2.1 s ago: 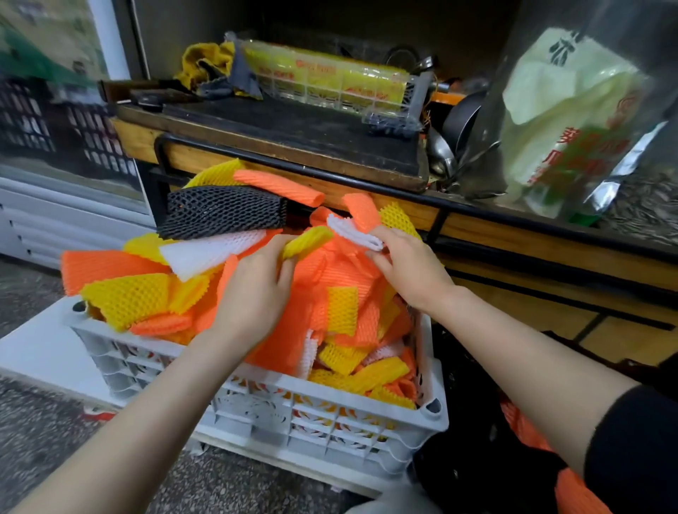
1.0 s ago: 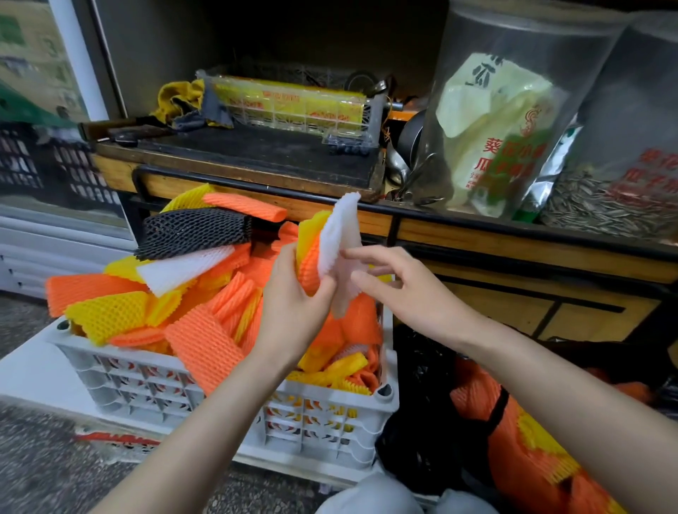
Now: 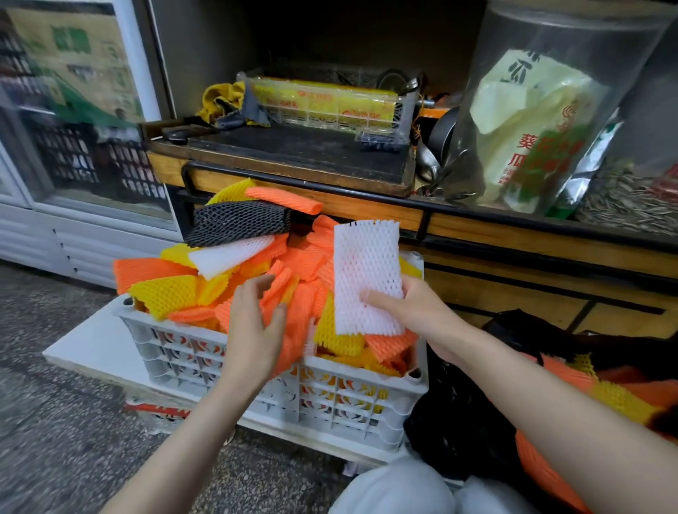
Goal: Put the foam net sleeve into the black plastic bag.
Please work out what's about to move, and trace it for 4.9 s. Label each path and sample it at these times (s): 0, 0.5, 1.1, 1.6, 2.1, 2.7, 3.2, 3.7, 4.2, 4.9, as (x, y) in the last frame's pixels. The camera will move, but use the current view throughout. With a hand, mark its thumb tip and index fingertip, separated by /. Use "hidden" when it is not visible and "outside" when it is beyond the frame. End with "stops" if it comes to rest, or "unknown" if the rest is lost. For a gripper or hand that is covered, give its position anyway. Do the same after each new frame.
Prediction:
black plastic bag: (524, 413) (524, 413) (524, 413) (524, 413) (539, 436) (545, 435) (547, 423) (561, 430) (573, 432) (596, 452)
bunch of white, yellow and orange foam sleeves: (368, 281) (367, 302) (441, 291) (635, 324) (601, 355) (646, 351) (675, 430) outside outside outside
orange foam net sleeve: (233, 316) (260, 335) (431, 289) outside outside outside hidden hidden hidden hidden
left hand: (285, 301)/(276, 275) (267, 333)/(208, 296) (418, 293)/(417, 285) outside (664, 376)/(613, 337) outside/(675, 313) outside outside outside outside
right hand: (359, 289)/(360, 277) (357, 313)/(362, 300) (437, 306)/(462, 282) outside outside outside outside outside outside outside

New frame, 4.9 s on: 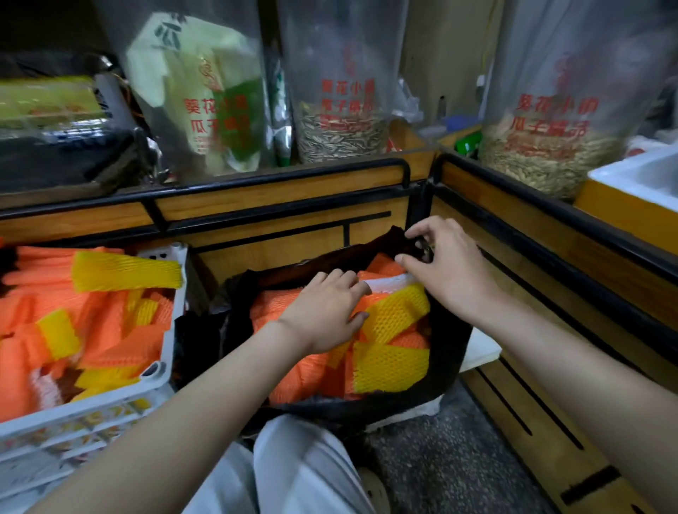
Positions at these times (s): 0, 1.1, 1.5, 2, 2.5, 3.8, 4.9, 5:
bunch of yellow and orange foam sleeves: hidden (117, 341) (120, 316) (55, 288) (85, 295) (105, 233) (169, 236) (162, 230)
orange foam net sleeve: hidden hidden hidden hidden hidden hidden (44, 297) (20, 250)
left hand: (374, 307)/(374, 281) (73, 347)/(47, 308) (51, 330)/(49, 315) (9, 287)/(22, 272) (62, 291)/(81, 277) (65, 238)/(56, 231) (12, 253)/(19, 239) (16, 231)/(24, 216)
right hand: (397, 252)/(405, 230) (102, 357)/(103, 327) (111, 306)/(120, 296) (56, 275)/(63, 263) (69, 318)/(79, 281) (82, 272)/(93, 230) (138, 241)/(168, 223) (125, 233)/(165, 214)

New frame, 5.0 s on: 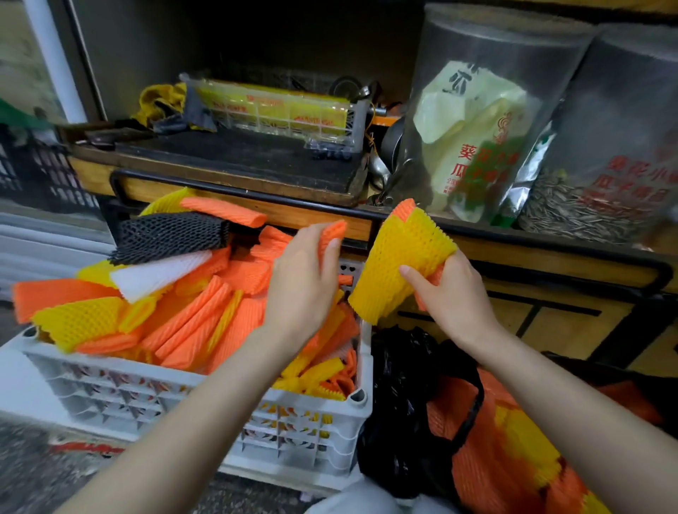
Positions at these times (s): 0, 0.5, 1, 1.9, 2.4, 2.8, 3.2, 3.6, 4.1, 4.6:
black plastic bag: (503, 435) (503, 435) (503, 435) (503, 435) (503, 435) (518, 443) (502, 423) (490, 411) (492, 424) (492, 424)
bunch of yellow and orange foam sleeves: (403, 260) (536, 262) (662, 408) (590, 394) (627, 435) (578, 403) (578, 403) (578, 403) (578, 403) hidden
orange foam net sleeve: (326, 249) (488, 262) (615, 392) (571, 321) (600, 417) (544, 401) (475, 379) (455, 368) hidden hidden
left hand: (336, 233)/(338, 220) (516, 259)/(507, 229) (642, 382)/(646, 359) (561, 331)/(570, 316) (556, 430)/(578, 430) (485, 397)/(515, 364) (450, 330)/(450, 338) (438, 346)/(437, 345) (341, 331)/(334, 321) (277, 296)/(255, 263)
right hand: (397, 260)/(423, 250) (519, 279)/(547, 252) (671, 408)/outside (618, 418)/(608, 376) (625, 444)/(648, 403) (541, 438)/(529, 386) (484, 412)/(469, 374) (465, 387)/(447, 360) (405, 298)/(393, 288) (298, 290)/(314, 286)

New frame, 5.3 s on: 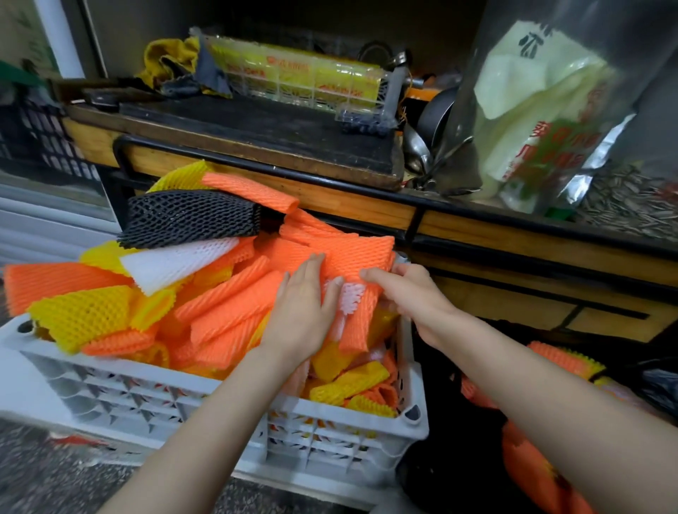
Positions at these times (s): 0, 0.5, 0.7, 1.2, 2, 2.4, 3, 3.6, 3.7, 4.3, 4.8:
black plastic bag: (535, 429) (535, 429) (535, 429) (535, 429) (535, 429) (535, 429) (535, 429) (535, 429) (535, 429) (546, 441) (577, 453)
bunch of orange and white foam sleeves: (355, 284) (427, 284) (447, 290) (501, 275) (664, 340) outside outside outside outside (628, 328) outside
left hand: (338, 276)/(322, 248) (399, 266)/(383, 228) (378, 288)/(371, 262) (478, 271)/(446, 274) (603, 364)/(565, 329) (561, 323)/(528, 298) outside/(630, 366) outside/(630, 347) outside/(616, 347) (628, 349)/(566, 297) outside/(633, 279)
right hand: (358, 272)/(359, 276) (456, 269)/(454, 268) (481, 280)/(483, 283) (542, 289)/(558, 257) outside outside outside outside outside (598, 439)/(611, 396) outside

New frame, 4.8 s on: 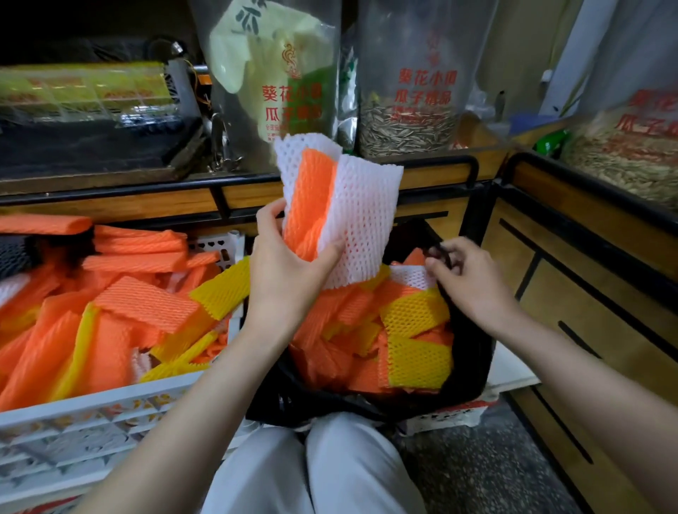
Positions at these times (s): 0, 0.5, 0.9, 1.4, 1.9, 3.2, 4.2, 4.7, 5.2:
bunch of orange and white foam sleeves: (341, 214) (421, 323) (426, 312) (424, 310) (414, 299) (373, 301) stops
yellow and orange foam sleeve pair: (222, 288) (222, 288) (222, 288) (222, 288) (222, 288) (216, 289) (168, 254) (179, 267) (229, 277)
left hand: (341, 239)/(294, 198) (403, 325)/(393, 277) (401, 302)/(426, 269) (410, 304)/(406, 266) (417, 328)/(413, 297) (164, 328)/(163, 302) (114, 248)/(116, 254) (136, 269)/(138, 257) (150, 299)/(151, 281)
right hand: (426, 256)/(430, 255) (496, 238)/(485, 233) (500, 234)/(491, 228) (495, 229)/(488, 223) (499, 217)/(491, 217) (195, 314)/(192, 271) (119, 251)/(141, 246) (151, 267)/(163, 232) (187, 277)/(193, 266)

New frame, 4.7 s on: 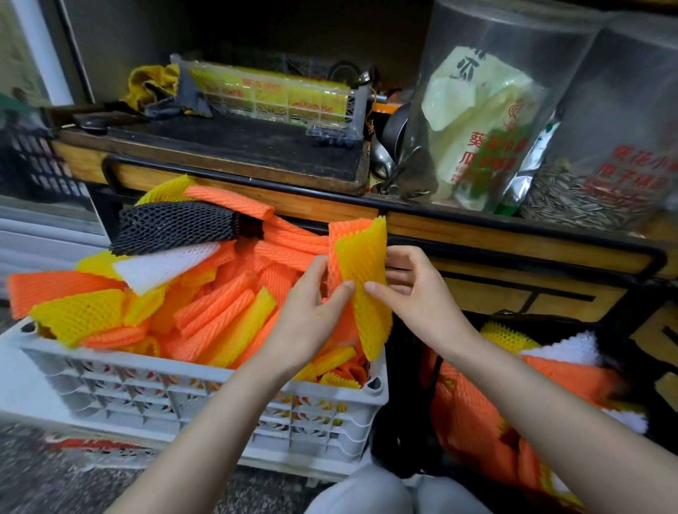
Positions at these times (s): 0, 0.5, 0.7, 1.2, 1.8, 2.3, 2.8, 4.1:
yellow and orange foam sleeve pair: (360, 281) (388, 303) (390, 309) (396, 306) (483, 288) (569, 341) (625, 332) (653, 435)
yellow foam net sleeve: hidden (333, 330) (333, 330) (337, 299) (382, 240) (576, 282) (677, 273) hidden
left hand: (350, 278)/(355, 267) (325, 302)/(325, 284) (323, 328)/(312, 301) (316, 315)/(317, 298) (362, 252)/(345, 240) (560, 318)/(492, 283) (633, 324)/(590, 273) (673, 437)/(677, 379)
right hand: (361, 279)/(377, 249) (376, 295)/(377, 285) (378, 301)/(382, 295) (383, 297)/(387, 290) (477, 273)/(480, 253) (562, 330)/(537, 307) outside outside

